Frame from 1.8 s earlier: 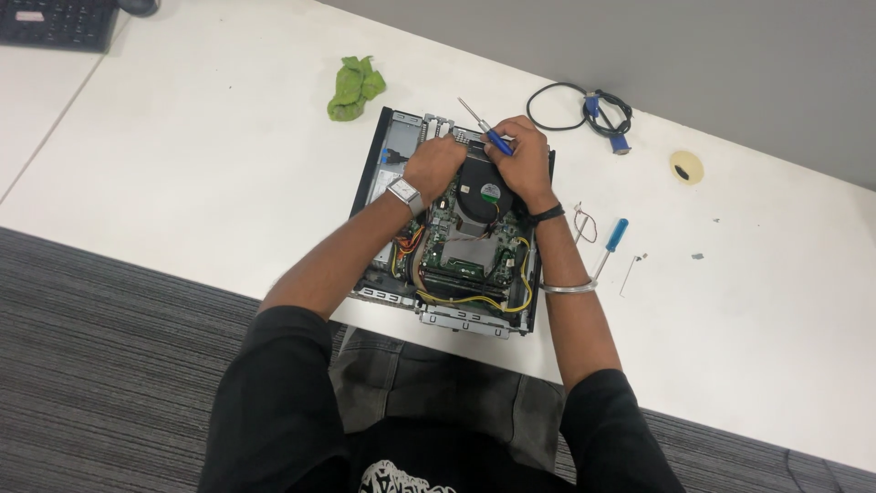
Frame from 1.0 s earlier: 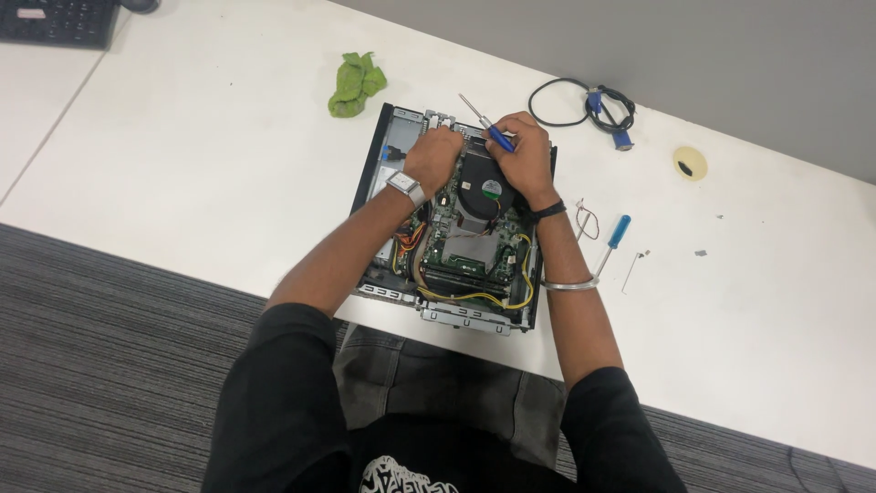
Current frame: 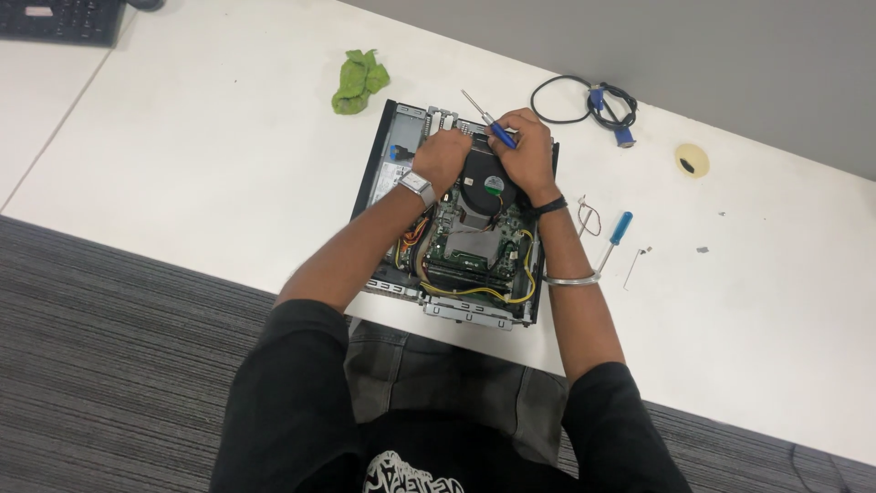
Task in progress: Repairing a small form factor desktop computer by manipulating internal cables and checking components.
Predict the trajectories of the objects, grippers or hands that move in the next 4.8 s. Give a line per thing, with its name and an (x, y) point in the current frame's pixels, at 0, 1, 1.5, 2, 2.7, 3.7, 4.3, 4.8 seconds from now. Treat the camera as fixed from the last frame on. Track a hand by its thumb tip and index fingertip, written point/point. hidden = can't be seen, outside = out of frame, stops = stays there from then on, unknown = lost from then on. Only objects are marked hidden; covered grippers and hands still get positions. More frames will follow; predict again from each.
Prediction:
dark blue-handled screwdriver: (493, 123) (492, 122) (491, 126) (491, 124) (480, 143) (500, 116) stops
left hand: (459, 149)/(463, 151) (462, 152)/(466, 149) (441, 148)/(441, 151) (442, 142)/(440, 145) (456, 139)/(462, 137) (442, 149)/(443, 146) (444, 156)/(448, 146) (447, 151)/(451, 149)
right hand: (491, 141)/(491, 131) (492, 140)/(491, 131) (490, 144)/(490, 136) (489, 141)/(489, 134) (470, 159)/(472, 149) (491, 128)/(494, 133) stops

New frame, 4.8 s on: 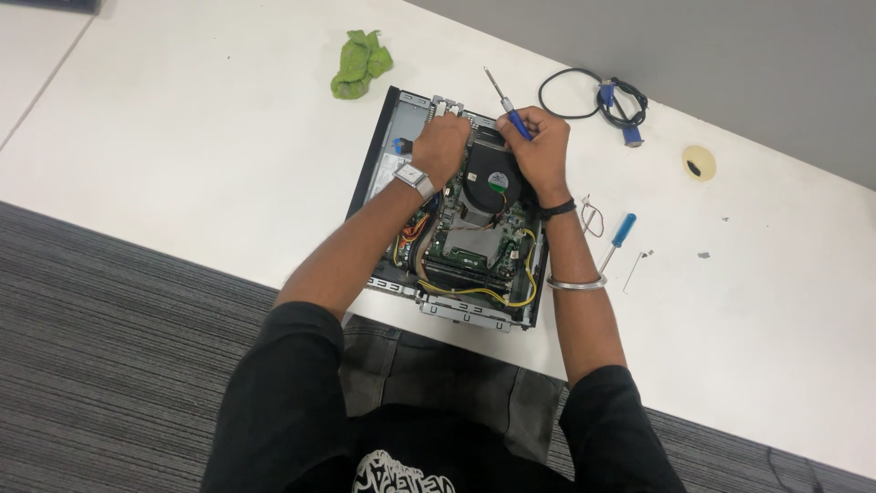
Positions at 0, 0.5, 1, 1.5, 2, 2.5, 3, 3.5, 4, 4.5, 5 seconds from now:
dark blue-handled screwdriver: (509, 108) (509, 104) (507, 140) (509, 145) (509, 148) (503, 149) (504, 153) (500, 150) (499, 153) stops
right hand: (500, 120)/(503, 124) (509, 111)/(507, 109) (507, 142)/(517, 137) (511, 151)/(518, 141) (510, 150)/(514, 142) (502, 153)/(507, 144) (502, 157)/(504, 146) (502, 157)/(505, 143) (498, 160)/(501, 147) stops

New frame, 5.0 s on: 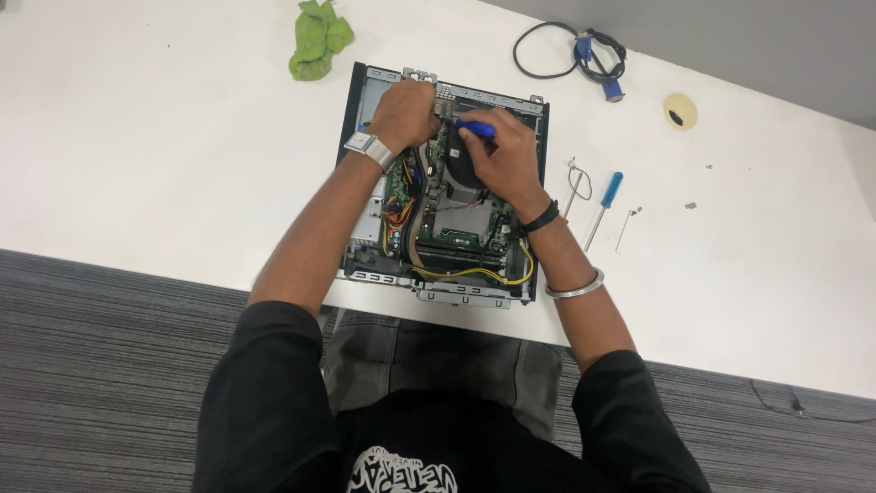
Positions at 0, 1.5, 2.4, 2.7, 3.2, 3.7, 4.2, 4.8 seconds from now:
left hand: (433, 123)/(424, 108) (435, 122)/(425, 103) (424, 106)/(428, 100) (433, 109)/(437, 107) (424, 114)/(429, 100) stops
right hand: (464, 131)/(463, 117) (446, 123)/(448, 113) (446, 121)/(445, 114) (450, 117)/(450, 109) stops

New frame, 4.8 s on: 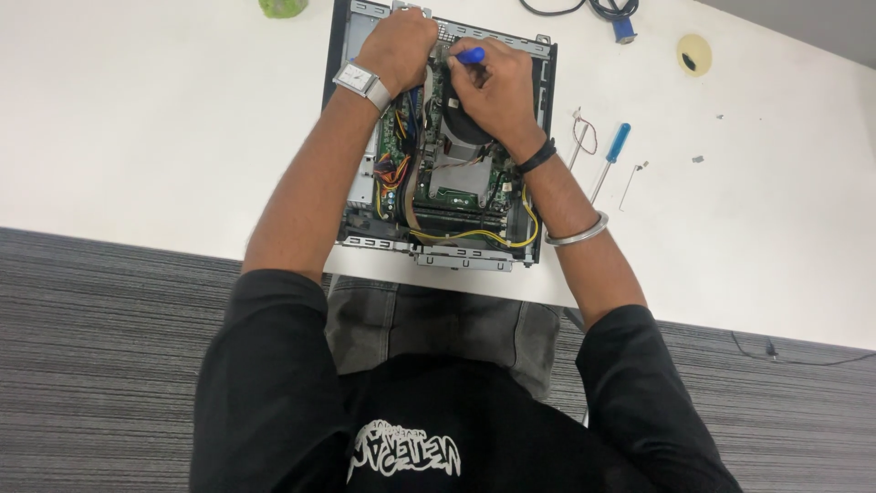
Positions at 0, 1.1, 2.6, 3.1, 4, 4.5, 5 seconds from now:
dark blue-handled screwdriver: (461, 56) (462, 40) (491, 41) (493, 40) (478, 43) (454, 47) (466, 43)
left hand: (415, 60)/(421, 46) (414, 59)/(424, 46) (412, 50)/(416, 32) (408, 49)/(413, 38) (398, 82)/(391, 59) (386, 43)/(388, 41) (392, 52)/(396, 42)
right hand: (451, 60)/(453, 54) (449, 40)/(452, 42) (482, 32)/(480, 35) (486, 29)/(484, 33) (474, 32)/(467, 36) (449, 43)/(442, 41) (465, 35)/(459, 31)

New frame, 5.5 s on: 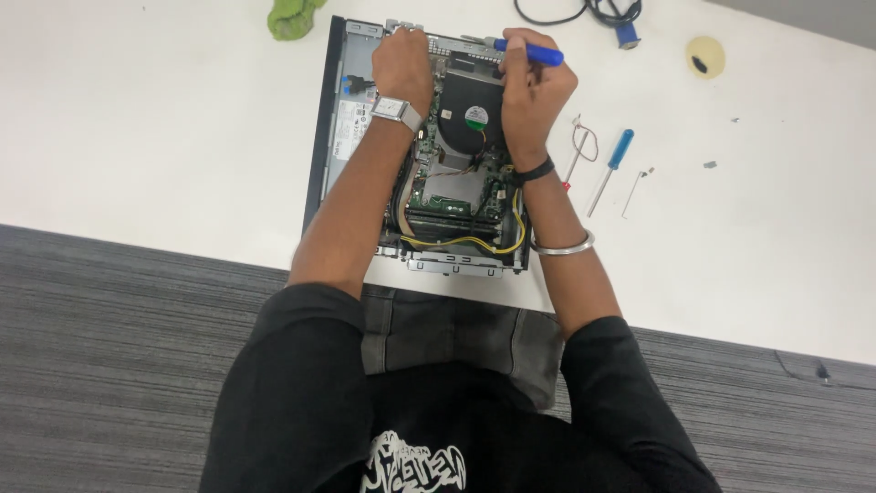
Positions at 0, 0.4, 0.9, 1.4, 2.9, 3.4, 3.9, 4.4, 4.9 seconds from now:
dark blue-handled screwdriver: (509, 48) (608, 121) (612, 251) (594, 212) (568, 237) (522, 267) (470, 246) (573, 261) (573, 270)
yellow power cable: (486, 245) (486, 245) (486, 245) (534, 216) (545, 228) (530, 269) stops
short black cable: (495, 188) (495, 188) (495, 188) (495, 188) (495, 188) (495, 188) (495, 188) (549, 217) (542, 219)
left hand: (409, 59)/(415, 51) (433, 56)/(424, 60) (460, 189)/(454, 176) (484, 168)/(482, 150) (521, 162)/(524, 145) (503, 197)/(516, 190) (501, 177)/(526, 165) (519, 202)/(525, 197) (504, 214)/(499, 209)
right hand: (517, 41)/(508, 35) (656, 117)/(618, 117) (582, 237)/(591, 237) (555, 208)/(558, 204) (558, 222)/(563, 223) (522, 270)/(536, 266) (504, 253)/(486, 235) (560, 242)/(557, 233) (553, 245)/(552, 235)

